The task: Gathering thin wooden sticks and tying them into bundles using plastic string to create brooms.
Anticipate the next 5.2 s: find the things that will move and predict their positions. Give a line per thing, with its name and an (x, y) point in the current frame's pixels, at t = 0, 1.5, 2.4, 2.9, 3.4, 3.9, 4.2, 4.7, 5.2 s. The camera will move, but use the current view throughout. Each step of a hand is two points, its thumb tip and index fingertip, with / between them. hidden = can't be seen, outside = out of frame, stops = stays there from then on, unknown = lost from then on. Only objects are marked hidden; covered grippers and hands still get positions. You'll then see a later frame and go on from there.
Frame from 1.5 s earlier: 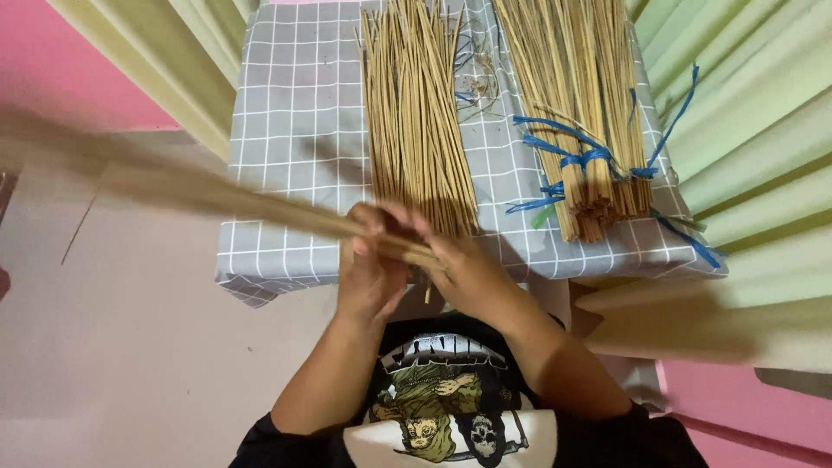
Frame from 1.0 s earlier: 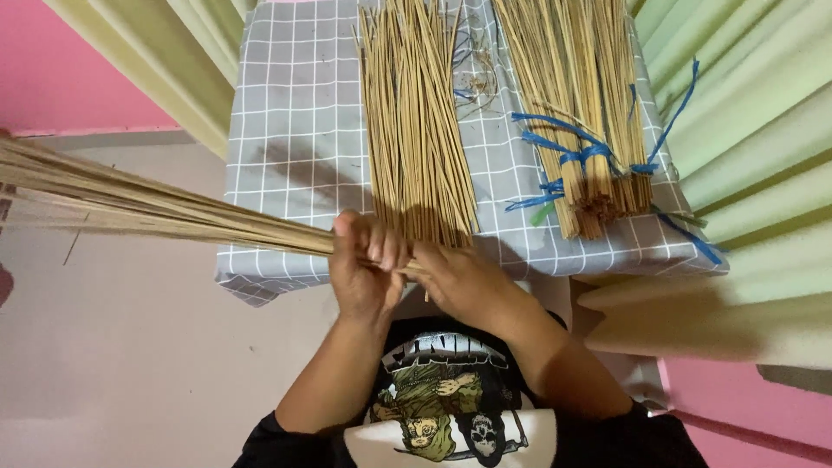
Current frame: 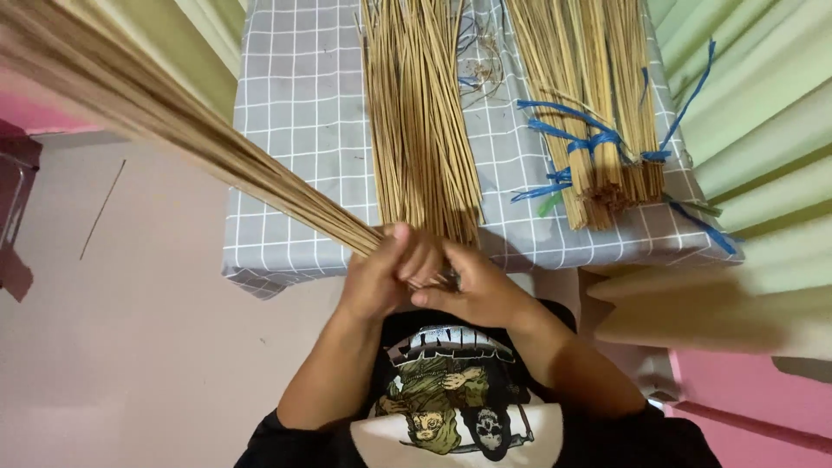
bunch of thin wooden sticks: (221, 149) (605, 78) (670, 92) (630, 72) (627, 68) (652, 76) (658, 84) (665, 105) (341, 118)
few thin wooden sticks: hidden (344, 137) (412, 99) (467, 100) (522, 111) (490, 134) (483, 145) hidden hidden
left hand: (401, 222)/(402, 271) (344, 187)/(340, 189) (406, 212)/(429, 226) (438, 220)/(453, 245) (459, 235)/(455, 267) (438, 224)/(462, 234) (449, 241)/(471, 239) (468, 266)/(455, 214) (404, 197)/(413, 187)
right hand: (411, 301)/(405, 266) (522, 200)/(513, 225) (486, 186)/(475, 201) (486, 193)/(473, 205) (464, 199)/(466, 210) (493, 199)/(482, 197) (474, 205)/(481, 178) (493, 204)/(477, 238) (398, 319)/(399, 303)

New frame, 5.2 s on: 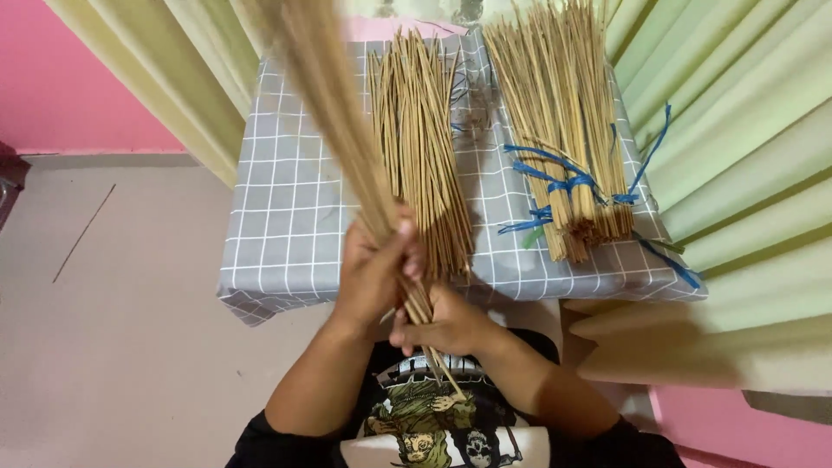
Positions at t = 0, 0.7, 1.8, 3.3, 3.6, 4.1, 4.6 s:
bunch of thin wooden sticks: (351, 149) (248, 241) (350, 144) (420, 151) (323, 156) (224, 185) (246, 157)
left hand: (405, 220)/(412, 212) (285, 216)/(319, 254) (451, 272)/(444, 239) (483, 307)/(482, 295) (448, 268)/(414, 288) (396, 250)/(396, 270) (397, 243)/(399, 257)
right hand: (392, 338)/(393, 323) (559, 249)/(510, 227) (402, 291)/(406, 300) (420, 334)/(447, 340) (402, 344)/(408, 327) (411, 324)/(416, 313) (414, 311)/(416, 307)

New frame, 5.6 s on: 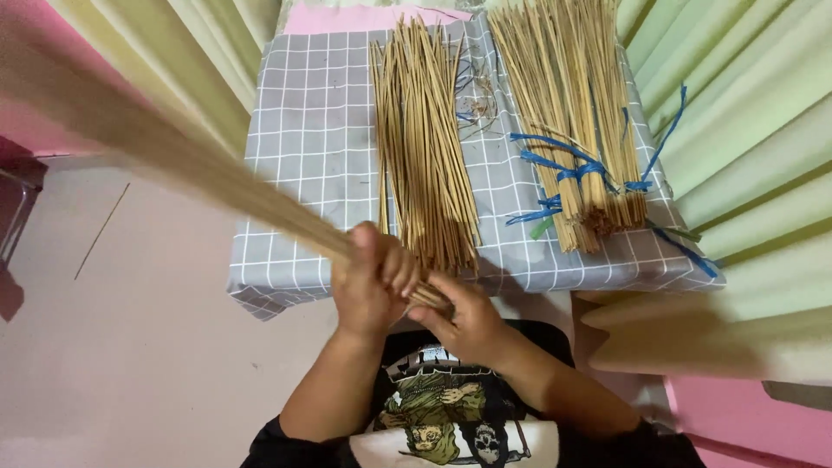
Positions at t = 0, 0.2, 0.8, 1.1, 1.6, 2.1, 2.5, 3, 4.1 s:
bunch of thin wooden sticks: (227, 179) (380, 152) (668, 91) (539, 71) (252, 187) (275, 185) (280, 191) (288, 191) (275, 168)
thin blue plastic string: (465, 91) (465, 91) (465, 91) (465, 91) (465, 91) (465, 91) (465, 91) (464, 80) (569, 9)
left hand: (355, 234)/(377, 264) (456, 264)/(444, 289) (436, 208)/(434, 185) (424, 224)/(417, 213) (481, 254)/(491, 230) (429, 196)/(425, 202) (373, 173)/(366, 174) (376, 177)/(384, 162) (373, 148)/(361, 149)
right hand: (414, 319)/(412, 280) (420, 339)/(407, 315) (530, 210)/(505, 211) (478, 188)/(487, 215) (460, 250)/(467, 238) (447, 235)/(449, 218) (487, 53)/(475, 52) (478, 68)/(477, 87) outside

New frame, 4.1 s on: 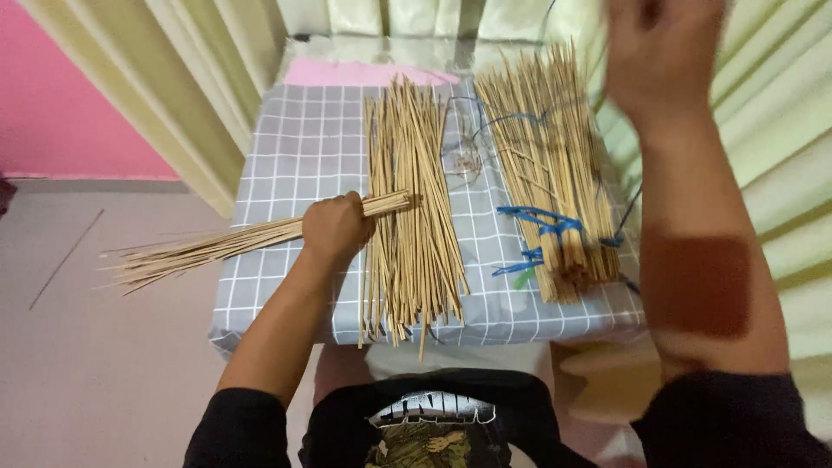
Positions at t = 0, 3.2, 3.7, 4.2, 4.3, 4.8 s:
bunch of thin wooden sticks: (266, 235) hidden hidden (252, 127) (254, 130) (220, 174)
thin blue plastic string: (533, 114) hidden (563, 174) (559, 193) (460, 195) (529, 161)

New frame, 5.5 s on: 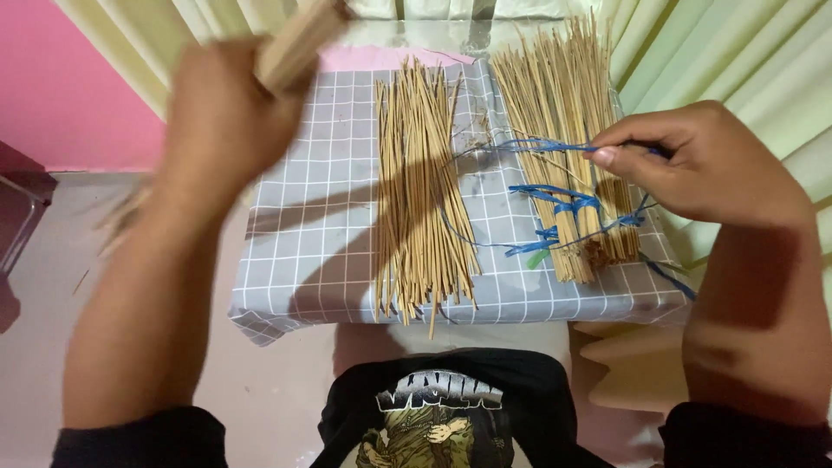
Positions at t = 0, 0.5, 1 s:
bunch of thin wooden sticks: (227, 110) (363, 184) (375, 165)
thin blue plastic string: (572, 147) (571, 169) (530, 165)
left hand: (298, 82)/(303, 79) (417, 199)/(443, 178) (432, 174)/(437, 175)
right hand: (598, 159)/(590, 159) (553, 178)/(535, 177) (551, 180)/(535, 179)

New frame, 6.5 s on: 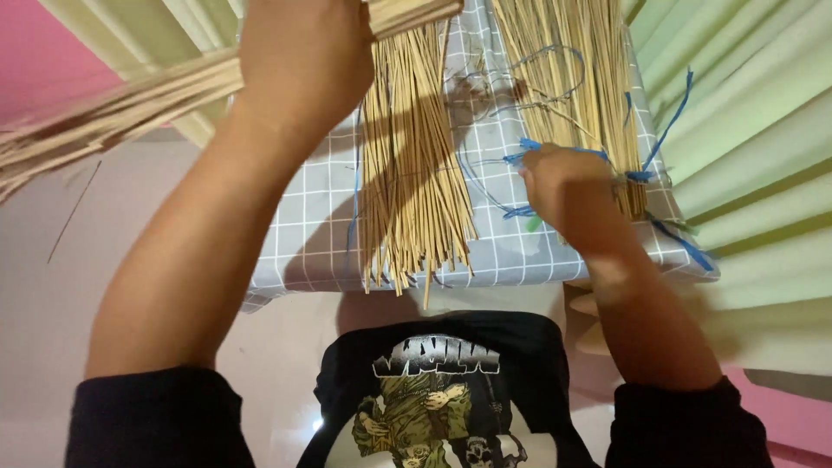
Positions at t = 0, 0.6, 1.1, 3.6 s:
bunch of thin wooden sticks: (227, 75) (369, 165) (368, 156) hidden
thin blue plastic string: (487, 162) (512, 116) (502, 118) (270, 99)
left hand: (348, 22)/(352, 18) (454, 170)/(459, 126) (431, 165)/(454, 150) unknown
right hand: (524, 174)/(538, 181) (548, 128)/(539, 132) (506, 127)/(509, 145) (435, 176)/(418, 176)

